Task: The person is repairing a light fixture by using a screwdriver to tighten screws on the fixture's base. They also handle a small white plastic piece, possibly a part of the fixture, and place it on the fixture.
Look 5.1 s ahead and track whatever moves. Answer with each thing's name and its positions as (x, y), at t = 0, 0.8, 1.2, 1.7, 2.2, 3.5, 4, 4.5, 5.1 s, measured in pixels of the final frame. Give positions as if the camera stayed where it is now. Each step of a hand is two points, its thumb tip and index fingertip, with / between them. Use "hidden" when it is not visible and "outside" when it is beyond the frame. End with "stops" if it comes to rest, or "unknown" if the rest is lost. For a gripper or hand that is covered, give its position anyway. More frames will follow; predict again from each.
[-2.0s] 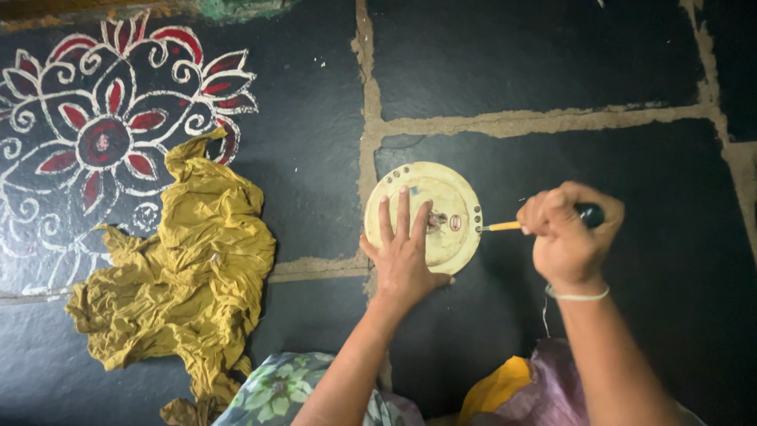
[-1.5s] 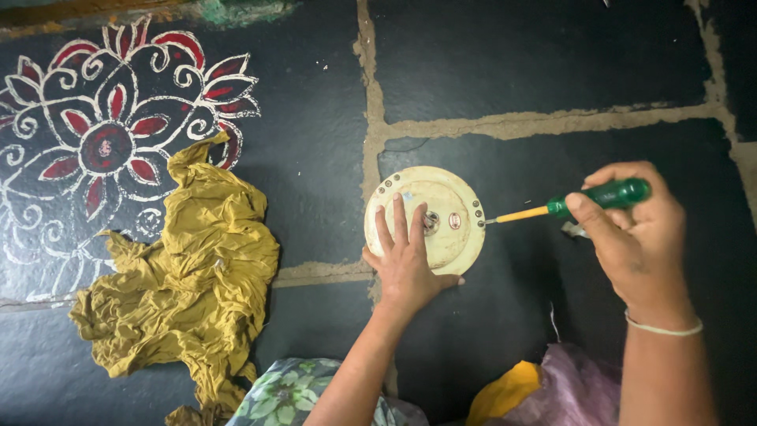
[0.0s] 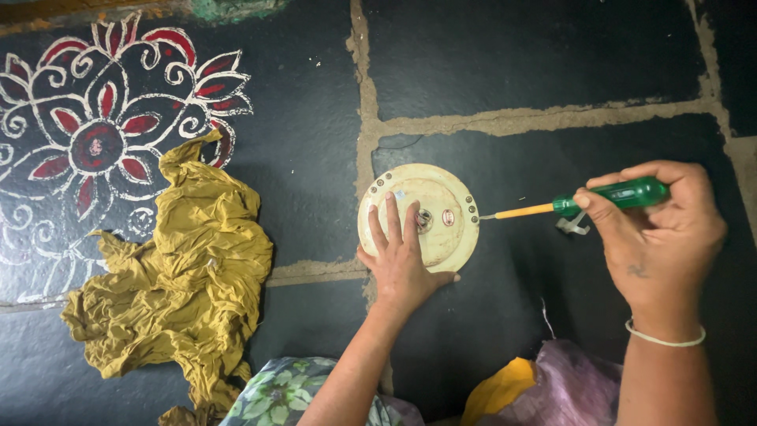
green-handled screwdriver with yellow shaft: (572, 205) (541, 225) (550, 220) (564, 229) (554, 212) (559, 208) (558, 211) (567, 205) (586, 186)
right hand: (587, 184)/(621, 173) (567, 204)/(569, 212) (597, 175)/(587, 216) (608, 190)/(613, 233) (572, 178)/(583, 216) (586, 198)/(610, 183) (578, 208)/(595, 188) (575, 195)/(611, 175) (606, 180)/(638, 157)

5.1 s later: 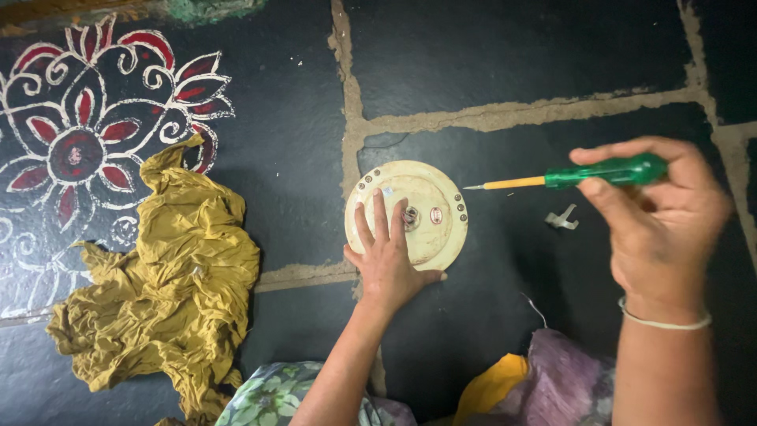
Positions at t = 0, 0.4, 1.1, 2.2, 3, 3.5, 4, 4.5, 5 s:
green-handled screwdriver with yellow shaft: (563, 179) (546, 182) (538, 185) (534, 191) (527, 187) (529, 182) (533, 178) (566, 191) (551, 177)
left hand: (443, 282)/(402, 198) (441, 282)/(401, 200) (442, 283)/(402, 200) (443, 281)/(405, 200) (445, 283)/(404, 201) (444, 284)/(406, 202) (443, 285)/(406, 201) (384, 287)/(364, 195) (414, 274)/(366, 188)
right hand: (582, 172)/(612, 148) (562, 178)/(586, 163) (551, 182)/(572, 163) (556, 157)/(571, 173) (536, 165)/(559, 172) (535, 182)/(565, 154) (549, 169)/(576, 144) (605, 182)/(639, 146) (587, 169)/(618, 140)

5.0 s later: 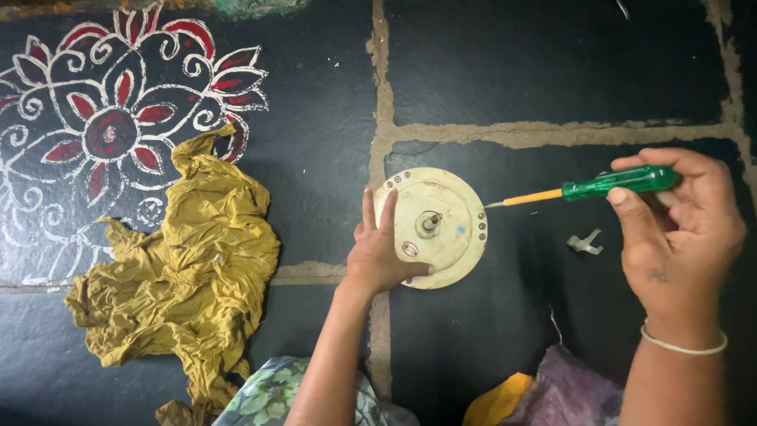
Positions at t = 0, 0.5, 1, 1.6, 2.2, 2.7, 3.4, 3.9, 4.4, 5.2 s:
green-handled screwdriver with yellow shaft: (580, 191) (570, 193) (570, 200) (573, 206) (561, 206) (571, 202) (559, 208) (547, 207) (573, 200) (579, 206)
right hand: (616, 185)/(651, 158) (605, 190)/(624, 167) (607, 196)/(617, 181) (612, 209)/(620, 197) (569, 197)/(613, 181) (592, 188)/(621, 173) (627, 183)/(600, 196) (603, 163)/(586, 211) (603, 189)/(629, 173) (598, 184)/(618, 163)

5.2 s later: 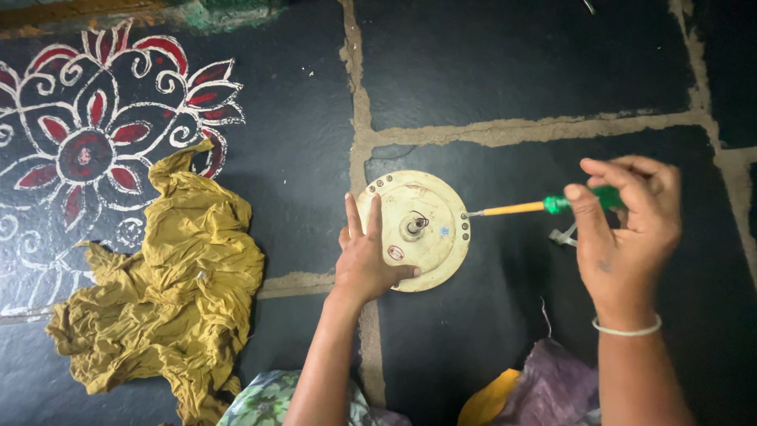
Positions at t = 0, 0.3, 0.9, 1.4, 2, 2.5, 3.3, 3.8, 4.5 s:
green-handled screwdriver with yellow shaft: (554, 205) (560, 203) (563, 199) (559, 210) (547, 208) (525, 239) (478, 261) (519, 229) (513, 224)
right hand: (570, 181)/(588, 160) (580, 182)/(630, 167) (585, 196)/(623, 168) (595, 202)/(609, 180) (574, 203)/(585, 175) (544, 224)/(538, 239) (452, 268)/(476, 265) (514, 233)/(549, 204) (542, 220)/(547, 199)

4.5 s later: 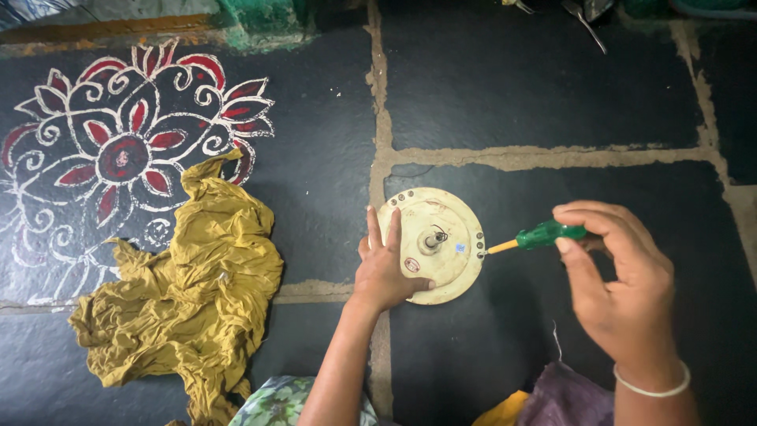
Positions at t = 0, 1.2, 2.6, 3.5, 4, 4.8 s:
green-handled screwdriver with yellow shaft: (533, 238) (593, 227) (557, 219) (548, 237) (543, 230) (550, 216)
left hand: (431, 291)/(393, 208) (406, 274)/(407, 215) (450, 291)/(427, 220) stops
right hand: (562, 235)/(567, 215) (642, 224)/(669, 191) (589, 214)/(607, 186) (579, 227)/(591, 223) (567, 229)/(583, 225) (568, 211)/(616, 193)

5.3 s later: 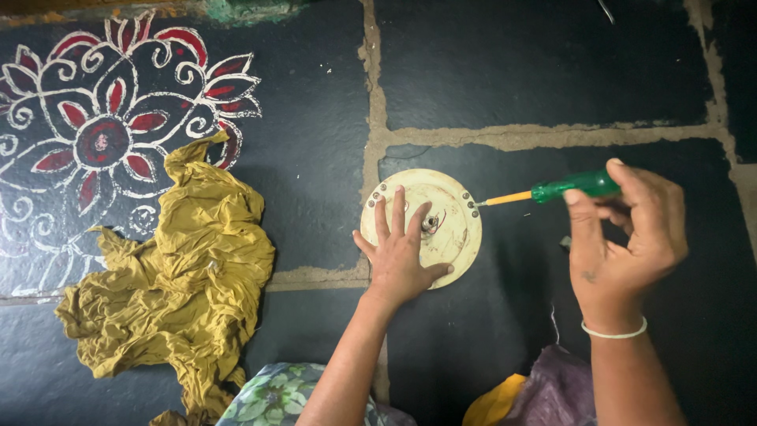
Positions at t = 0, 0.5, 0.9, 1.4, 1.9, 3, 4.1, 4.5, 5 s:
green-handled screwdriver with yellow shaft: (549, 192) (552, 192) (555, 193) (590, 202) (570, 204) (567, 207) (564, 213) (556, 221) (551, 208)
right hand: (573, 191)/(609, 170) (575, 185)/(604, 171) (583, 190)/(609, 165) (618, 193)/(661, 176) (584, 192)/(626, 180) (574, 192)/(628, 198) (568, 195)/(623, 205) (554, 208)/(606, 222) (560, 204)/(600, 196)

